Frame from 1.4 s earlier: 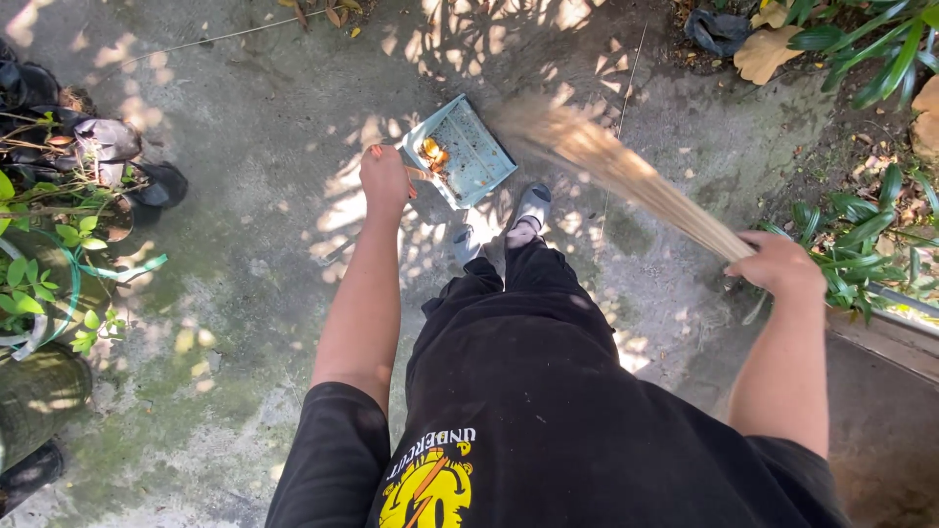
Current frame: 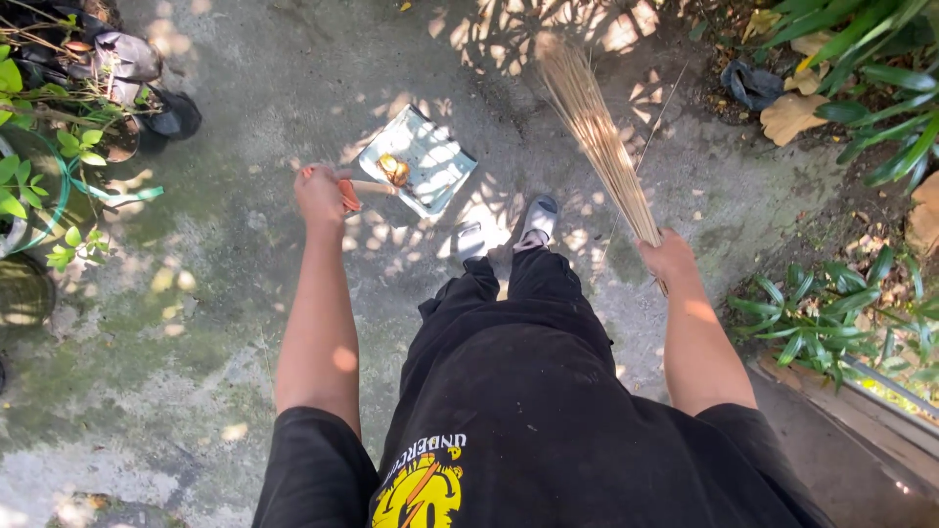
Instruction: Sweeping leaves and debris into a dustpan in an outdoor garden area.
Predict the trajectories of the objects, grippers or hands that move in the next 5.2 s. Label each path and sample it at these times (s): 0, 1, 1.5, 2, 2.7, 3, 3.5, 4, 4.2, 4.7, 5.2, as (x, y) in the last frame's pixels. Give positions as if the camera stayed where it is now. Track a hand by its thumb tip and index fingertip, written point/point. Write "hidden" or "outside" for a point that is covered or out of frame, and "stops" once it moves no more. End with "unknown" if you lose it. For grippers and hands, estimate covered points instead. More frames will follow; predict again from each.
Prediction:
light blue long-handled dustpan: (418, 163) (421, 124) (418, 130) (375, 148) (356, 164) (359, 158) (374, 160) (403, 156) (411, 156) (410, 166) (380, 171)
tan stick broom: (602, 147) (616, 95) (585, 118) (566, 158) (538, 168) (520, 162) (528, 156) (541, 145) (547, 163) (545, 165) (515, 185)
left hand: (322, 171)/(324, 168) (317, 141)/(324, 147) (346, 118)/(349, 126) (339, 122)/(337, 132) (329, 131)/(331, 143) (315, 136)/(321, 141) (320, 132)/(326, 136) (309, 152)/(308, 161) (330, 151)/(335, 168) (351, 155)/(348, 161) (316, 154)/(316, 156)
right hand: (637, 241)/(661, 229) (701, 188)/(707, 157) (671, 204)/(676, 178) (611, 249)/(627, 231) (542, 236)/(558, 233) (539, 242)/(552, 239) (548, 241)/(561, 237) (573, 236)/(583, 226) (579, 232)/(587, 221) (586, 233)/(594, 225) (560, 246)/(569, 241)

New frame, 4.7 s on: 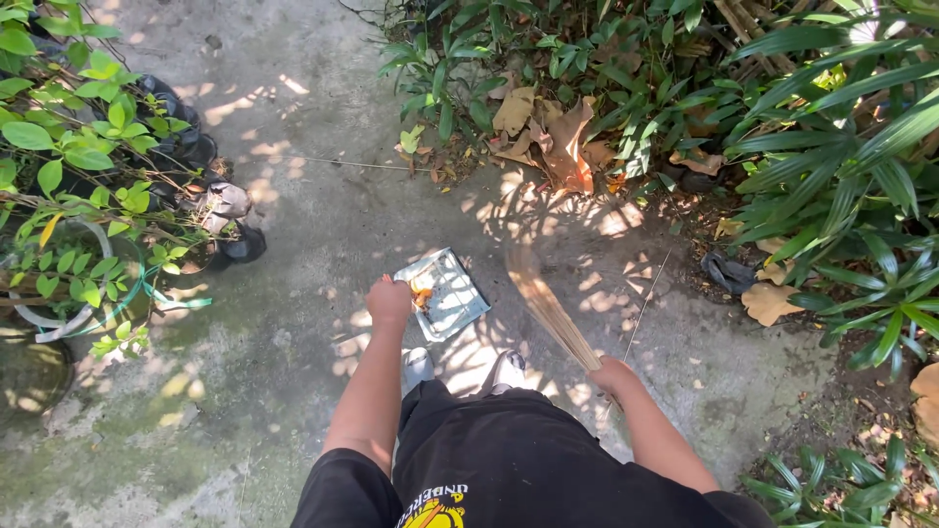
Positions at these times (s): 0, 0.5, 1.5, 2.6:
light blue long-handled dustpan: (440, 295) (415, 296) (367, 290) (355, 192)
tan stick broom: (552, 309) (525, 323) (496, 320) (466, 168)
left hand: (395, 280)/(391, 286) (369, 277)/(367, 279) (297, 321)/(306, 319) (308, 199)/(315, 208)
right hand: (587, 372)/(595, 368) (563, 382)/(572, 379) (503, 388)/(517, 389) (495, 223)/(508, 220)

